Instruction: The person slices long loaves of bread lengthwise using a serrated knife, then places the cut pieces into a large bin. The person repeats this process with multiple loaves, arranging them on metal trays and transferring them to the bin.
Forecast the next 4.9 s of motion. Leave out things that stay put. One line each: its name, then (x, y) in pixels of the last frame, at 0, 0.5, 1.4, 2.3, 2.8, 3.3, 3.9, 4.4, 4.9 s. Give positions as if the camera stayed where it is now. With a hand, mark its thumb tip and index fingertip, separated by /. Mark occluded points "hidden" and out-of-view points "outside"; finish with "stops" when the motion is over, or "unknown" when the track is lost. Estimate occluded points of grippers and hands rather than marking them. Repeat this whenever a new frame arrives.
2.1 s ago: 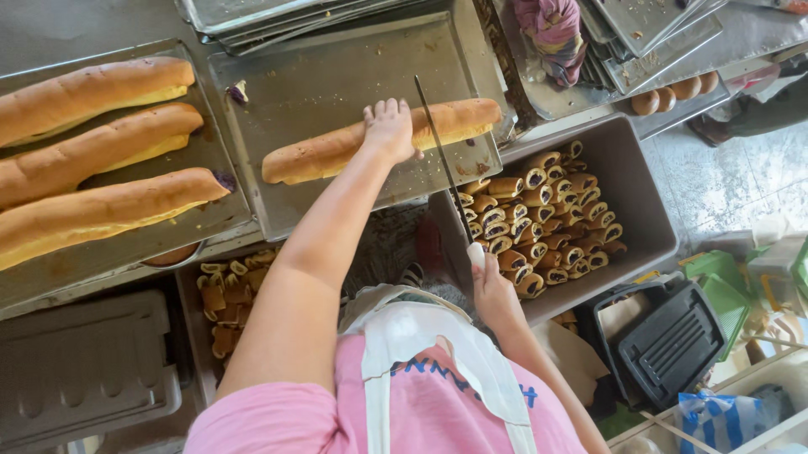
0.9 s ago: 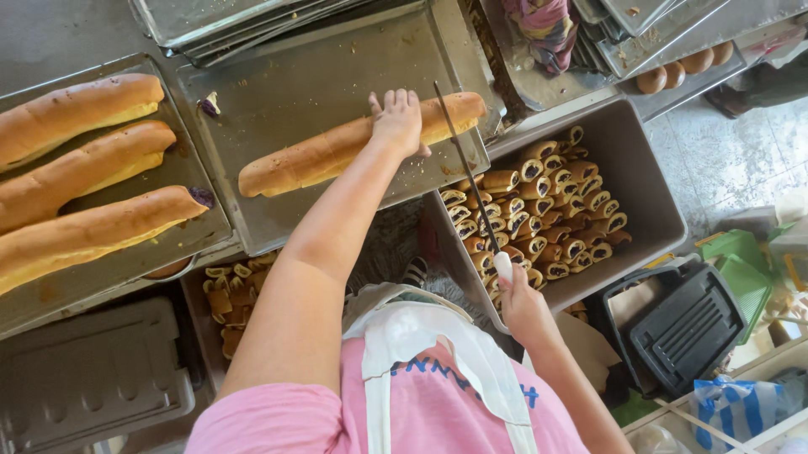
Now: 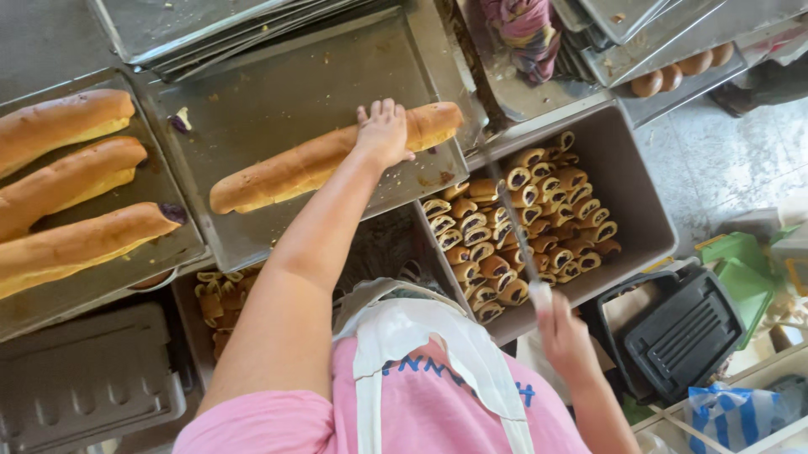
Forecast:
serrated knife with white handle: (516, 227) (498, 56) (518, 66) stops
long filled bread loaf: (336, 156) (330, 154) (361, 169) (361, 169) (319, 176) (207, 223) stops
filled bread piece: hidden hidden (540, 203) (563, 202) hidden hidden hidden hidden hidden
filled bread piece: hidden hidden hidden hidden hidden (440, 185) (623, 253) (609, 247) hidden
filled bread piece: hidden hidden hidden hidden hidden (314, 177) (573, 203) (616, 215) (630, 225)
left hand: (413, 158)/(399, 107) (402, 165)/(388, 113) (524, 229)/(558, 172) (558, 200)/(590, 181) (357, 195)/(349, 136) (327, 180)/(298, 138) (577, 225)/(578, 170) (617, 235)/(631, 188) (623, 234)/(641, 186)
right hand: (543, 309)/(548, 294) (518, 119)/(541, 92) (579, 209)/(609, 193) (574, 206)/(599, 189) (400, 180)/(400, 121) (430, 207)/(452, 163) (629, 262)/(630, 247) (609, 257)/(612, 241) (618, 233)/(650, 213)

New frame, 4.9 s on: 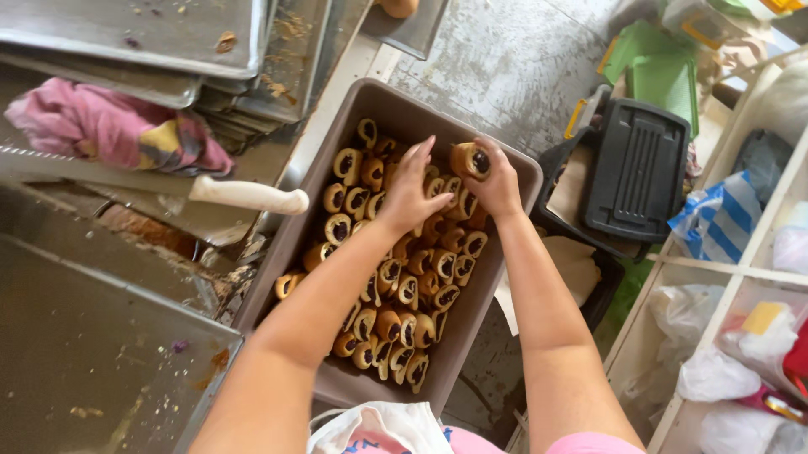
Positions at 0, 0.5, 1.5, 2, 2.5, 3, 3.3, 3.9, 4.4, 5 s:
metal baking tray with crumbs: (95, 353) (95, 353) (95, 353) (95, 353) (95, 353) (95, 353) (95, 353) (95, 353) (83, 338) (80, 453)
filled bread piece: hidden hidden (129, 387) (434, 124) (427, 131) hidden hidden hidden hidden hidden
filled bread end piece: hidden hidden outside (272, 336) (369, 231) (400, 116) (370, 118) stops
left hand: (452, 197)/(432, 136) (298, 366)/(301, 323) outside (289, 361)/(258, 297) (359, 228)/(344, 215) (276, 329)/(303, 299) (142, 446)/(157, 404) outside outside outside
right hand: (463, 177)/(477, 138) (481, 170)/(484, 137) (193, 382)/(175, 322) (454, 137)/(436, 111) (399, 241)/(390, 199) (402, 119)/(414, 99) (394, 97)/(400, 94) outside/(151, 444) (201, 365)/(200, 370) (250, 406)/(243, 386)

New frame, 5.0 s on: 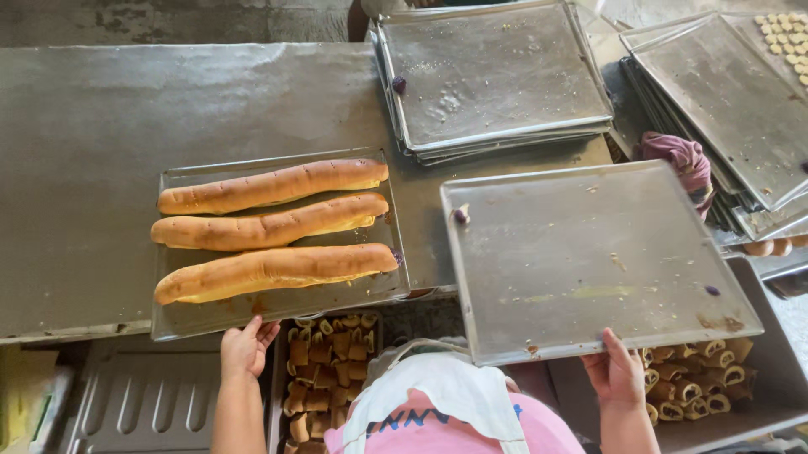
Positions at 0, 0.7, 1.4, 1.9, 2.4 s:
serrated knife with white handle: (653, 207) (653, 207) (629, 196) (577, 172) (515, 239)
metal baking tray with crumbs: (593, 259) (518, 84) stops
metal baking tray: (278, 242) (350, 287) (522, 224) stops
long bread loaf with purple tip: (275, 271) (346, 313) (510, 262) (522, 247) (519, 254)
left hand: (258, 316)/(261, 312) (328, 362)/(329, 356) (495, 316)/(500, 314) (464, 289)/(450, 245) (460, 280)/(462, 253)
right hand: (608, 329)/(605, 318) (535, 155)/(521, 151) (656, 253)/(676, 235) (611, 260)/(625, 238) (594, 264)/(596, 240)

